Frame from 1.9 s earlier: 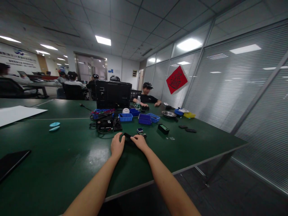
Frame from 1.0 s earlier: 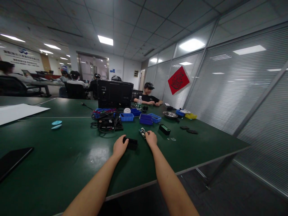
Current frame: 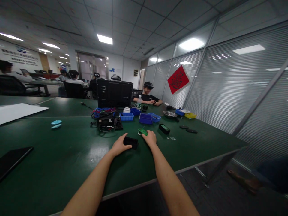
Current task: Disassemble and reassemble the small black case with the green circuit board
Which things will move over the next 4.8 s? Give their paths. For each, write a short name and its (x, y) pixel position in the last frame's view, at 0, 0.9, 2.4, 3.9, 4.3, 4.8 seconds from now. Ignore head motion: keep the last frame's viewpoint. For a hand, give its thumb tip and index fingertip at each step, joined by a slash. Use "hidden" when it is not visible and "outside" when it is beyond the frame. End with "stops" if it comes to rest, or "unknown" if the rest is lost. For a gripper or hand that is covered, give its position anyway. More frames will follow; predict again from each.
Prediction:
small black case: (131, 143) (129, 140) (130, 140) (136, 134) (136, 134) (131, 135)
green circuit board: (143, 132) (135, 129) (130, 138) hidden hidden hidden
left hand: (130, 145)/(127, 133) (126, 144)/(123, 132) (125, 143)/(123, 133) stops
right hand: (143, 134)/(147, 131) (138, 134)/(137, 129) (132, 144)/(132, 136) (138, 136)/(140, 132) (137, 138)/(139, 133) (132, 140)/(131, 133)

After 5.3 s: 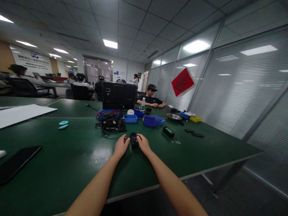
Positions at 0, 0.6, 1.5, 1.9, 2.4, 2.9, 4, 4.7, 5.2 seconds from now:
small black case: (134, 140) (128, 139) (91, 141) (67, 139) (67, 140) (85, 141) (126, 139) (143, 133) (140, 127)
left hand: (129, 139)/(127, 135) (129, 145)/(128, 135) (90, 147)/(89, 137) (71, 141)/(59, 138) (71, 140)/(61, 140) (87, 143)/(81, 141) (124, 141)/(122, 134) (124, 141)/(124, 137) (122, 141)/(121, 134)
right hand: (138, 137)/(136, 135) (138, 136)/(136, 137) (138, 135)/(137, 137) (140, 134)/(139, 136) (140, 134)/(139, 135) (139, 134)/(138, 135) (126, 140)/(127, 134) (142, 136)/(146, 134) (141, 129)/(142, 128)

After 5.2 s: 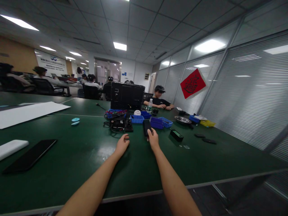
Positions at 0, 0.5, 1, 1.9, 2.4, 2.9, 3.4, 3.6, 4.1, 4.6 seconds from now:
small black case: (147, 128) (136, 145) stops
green circuit board: hidden (151, 135) (151, 134) (152, 134) (154, 134) (150, 135) (139, 134) (137, 136) (135, 139) (135, 141)
left hand: (129, 141)/(128, 134) (136, 148)/(135, 137) (134, 150)/(134, 136) (134, 150)/(133, 137) (134, 149)/(133, 136) (132, 148)/(130, 134) stops
right hand: (148, 130)/(149, 129) (140, 138)/(140, 146) (150, 138)/(153, 134) (154, 134)/(155, 134) (153, 135)/(158, 134) (151, 137)/(153, 136) (144, 138)/(142, 134) (142, 140)/(141, 135) (140, 143)/(139, 138) (139, 144)/(138, 138)

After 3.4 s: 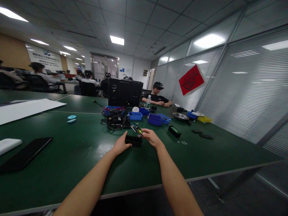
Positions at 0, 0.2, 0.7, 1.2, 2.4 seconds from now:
small black case: (134, 141) (133, 141) (133, 142) (134, 141) (140, 133)
green circuit board: (137, 130) (135, 133) (133, 136) (133, 138) (140, 132)
right hand: (142, 134)/(140, 130) (140, 137)/(139, 132) (138, 139)/(137, 134) (137, 140)/(136, 135) (141, 136)/(143, 132)

